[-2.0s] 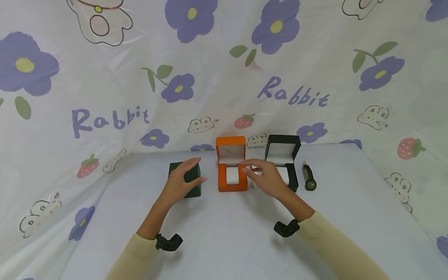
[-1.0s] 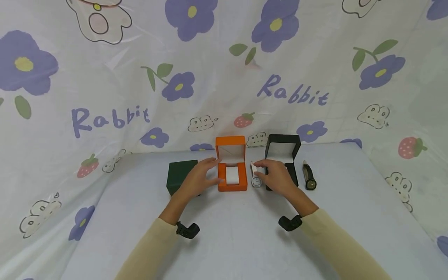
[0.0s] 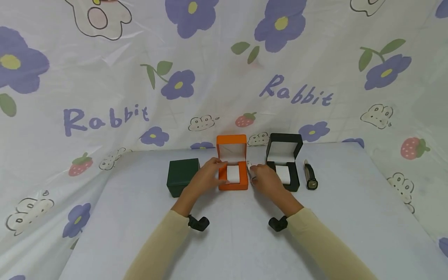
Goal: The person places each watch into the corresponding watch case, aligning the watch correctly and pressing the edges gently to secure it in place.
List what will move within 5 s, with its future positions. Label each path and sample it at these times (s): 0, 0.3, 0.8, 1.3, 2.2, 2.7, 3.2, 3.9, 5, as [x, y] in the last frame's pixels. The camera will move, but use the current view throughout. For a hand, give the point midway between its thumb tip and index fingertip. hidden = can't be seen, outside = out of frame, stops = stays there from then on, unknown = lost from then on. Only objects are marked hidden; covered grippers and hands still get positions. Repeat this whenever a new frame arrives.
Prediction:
white wristwatch: [252, 177] [251, 177] [252, 179] [254, 170] [253, 168] [252, 166] [253, 167] [248, 168] [242, 170]
right hand: [253, 173] [251, 172] [252, 169] [254, 161] [255, 158] [255, 157] [255, 157] [251, 157] [247, 163]

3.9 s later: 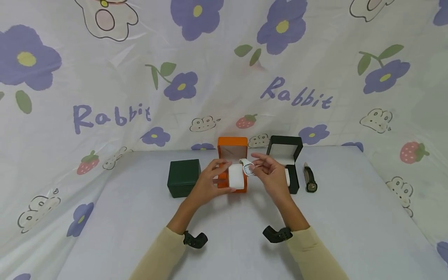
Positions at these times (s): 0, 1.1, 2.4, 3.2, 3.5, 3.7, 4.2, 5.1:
white wristwatch: [249, 169] [243, 171] [239, 167] [239, 169] [240, 171] [240, 171] [238, 173] [238, 176]
right hand: [252, 158] [248, 164] [244, 165] [242, 168] [241, 171] stops

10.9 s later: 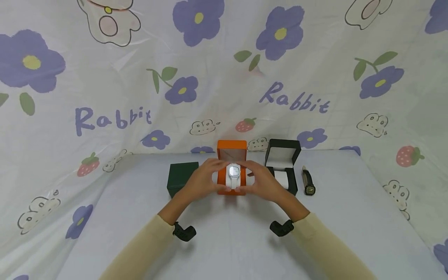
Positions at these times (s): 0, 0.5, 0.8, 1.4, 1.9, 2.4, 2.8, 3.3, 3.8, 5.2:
right hand: [238, 173] [237, 173] [238, 173] [236, 174] [236, 173] [237, 173] [237, 174] [237, 175] [237, 174] [247, 142]

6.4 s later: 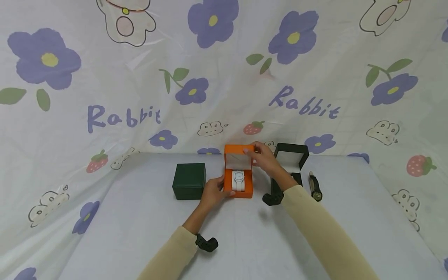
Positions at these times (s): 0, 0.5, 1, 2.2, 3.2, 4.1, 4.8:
right hand: [247, 149] [247, 153] [246, 157] [246, 164] [246, 170] [246, 177] [246, 179]

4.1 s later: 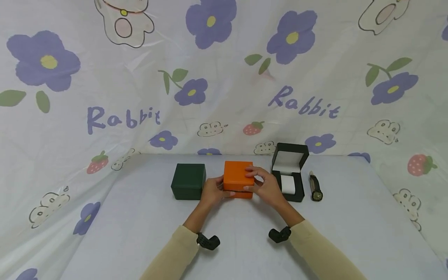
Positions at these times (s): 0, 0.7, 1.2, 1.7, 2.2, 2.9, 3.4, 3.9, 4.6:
left hand: [233, 179] [234, 178] [233, 173] [239, 168] [257, 168] [275, 172] [279, 175] [283, 177] [284, 179]
right hand: [246, 177] [246, 179] [248, 177] [263, 171] [282, 170] [307, 172] [318, 178] [315, 188] [315, 192]

